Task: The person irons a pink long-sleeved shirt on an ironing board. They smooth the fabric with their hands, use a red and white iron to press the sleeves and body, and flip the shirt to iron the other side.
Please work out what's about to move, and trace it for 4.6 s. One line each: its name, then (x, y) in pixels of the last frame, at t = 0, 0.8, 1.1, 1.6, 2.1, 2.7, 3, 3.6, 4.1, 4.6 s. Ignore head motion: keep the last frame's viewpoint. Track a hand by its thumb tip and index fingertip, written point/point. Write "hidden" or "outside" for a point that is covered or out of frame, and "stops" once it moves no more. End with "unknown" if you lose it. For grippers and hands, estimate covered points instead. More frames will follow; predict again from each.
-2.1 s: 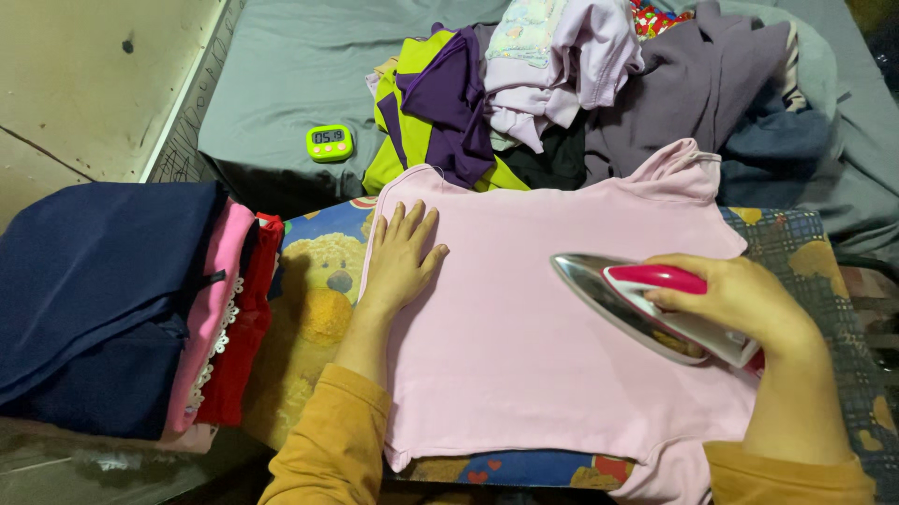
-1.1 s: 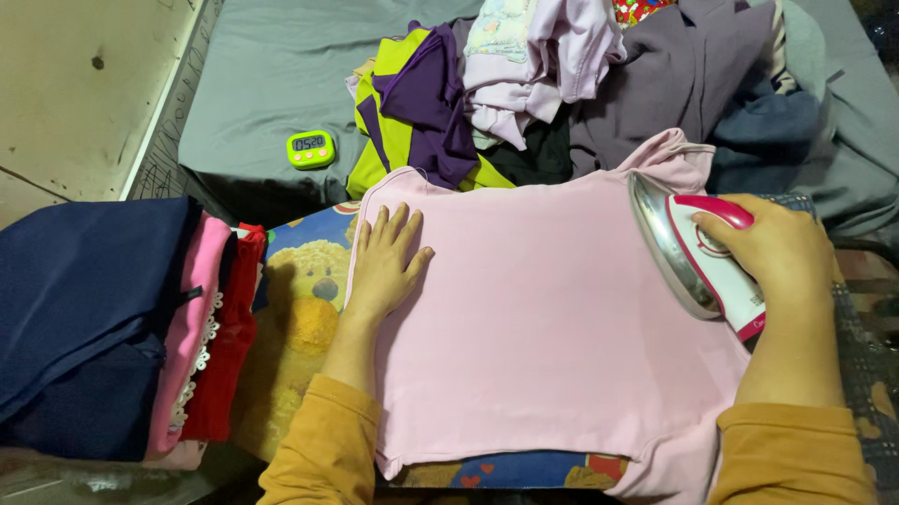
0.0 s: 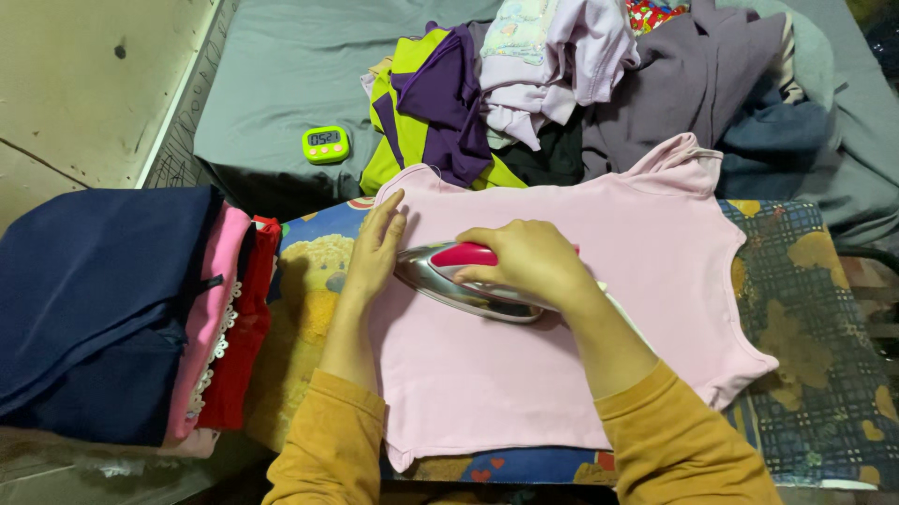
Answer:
red and white iron: (485, 279) (690, 261) (715, 266) (553, 268) (501, 242) (513, 360) (545, 301) (646, 235) (627, 293) (604, 359)
left hand: (402, 218)/(399, 192) (431, 245)/(421, 208) (432, 244)/(419, 207) (427, 238)/(407, 197) (429, 235)/(404, 195) (434, 241)/(418, 207) (435, 242)/(418, 206) (438, 244)/(420, 207) stops
right hand: (456, 281)/(461, 243) (688, 230)/(704, 205) (713, 237)/(730, 212) (549, 269)/(548, 234) (486, 228)/(496, 206) (496, 383)/(491, 339) (542, 299)/(550, 266) (643, 211)/(659, 182) (624, 285)/(625, 253) (605, 370)/(601, 323)

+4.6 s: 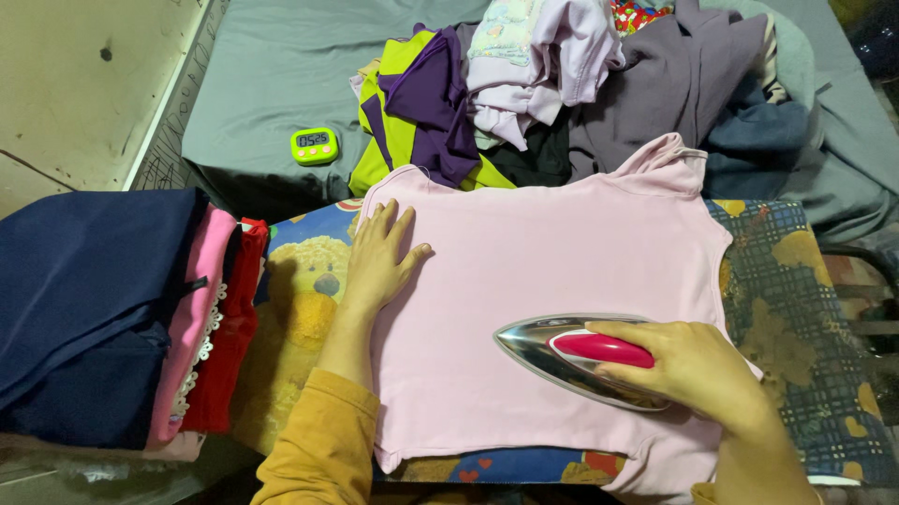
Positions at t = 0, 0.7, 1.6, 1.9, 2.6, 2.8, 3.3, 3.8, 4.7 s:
red and white iron: (593, 359) (597, 265) (601, 276) (587, 344) (682, 246) (682, 234) (641, 267) (510, 245) (464, 352)
left hand: (429, 250)/(409, 209) (430, 252)/(408, 209) (426, 250)/(408, 209) (426, 250)/(407, 210) (428, 247)/(409, 207) (427, 248)/(409, 208) (424, 249)/(405, 209) (422, 243)/(406, 210) (361, 239)/(354, 211)
right hand: (593, 371)/(590, 323) (595, 249)/(609, 220) (599, 265)/(598, 236) (585, 354)/(583, 310) (684, 214)/(713, 195) (685, 200)/(715, 185) (640, 247)/(644, 219) (502, 234)/(510, 207) (453, 370)/(436, 330)

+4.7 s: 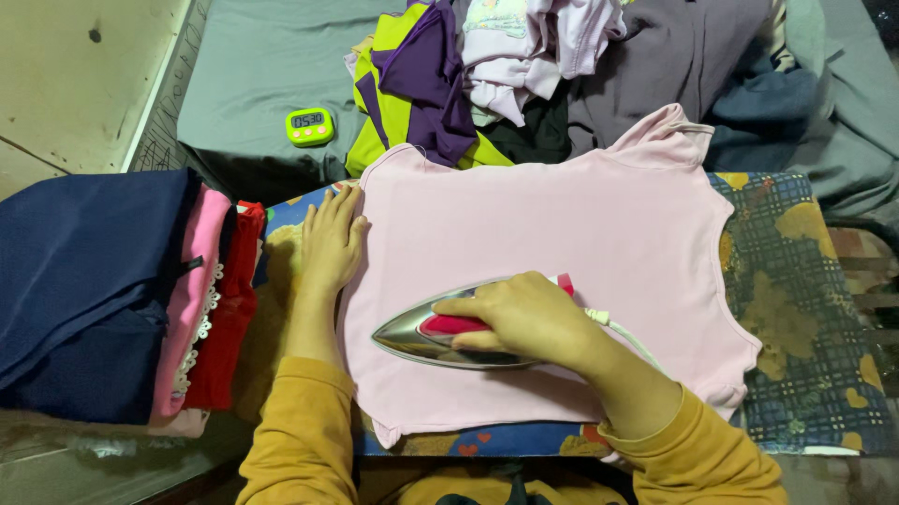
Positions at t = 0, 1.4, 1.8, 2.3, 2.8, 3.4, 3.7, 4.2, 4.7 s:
red and white iron: (468, 328) (456, 338) (498, 342) (580, 211) (582, 218) (591, 338) (656, 280) (706, 222) (690, 302)
left hand: (365, 220)/(358, 191) (376, 223)/(367, 194) (416, 218)/(397, 182) (426, 220)/(408, 182) (425, 221)/(409, 184) (425, 219)/(409, 184) (425, 220)/(409, 183) (429, 220)/(416, 183) (431, 220)/(418, 183)
right hand: (457, 346)/(440, 307) (439, 359)/(427, 316) (485, 357)/(476, 316) (574, 195)/(587, 158) (579, 206)/(577, 180) (584, 347)/(583, 300) (657, 268)/(671, 235) (703, 197)/(722, 171) (695, 302)/(695, 266)

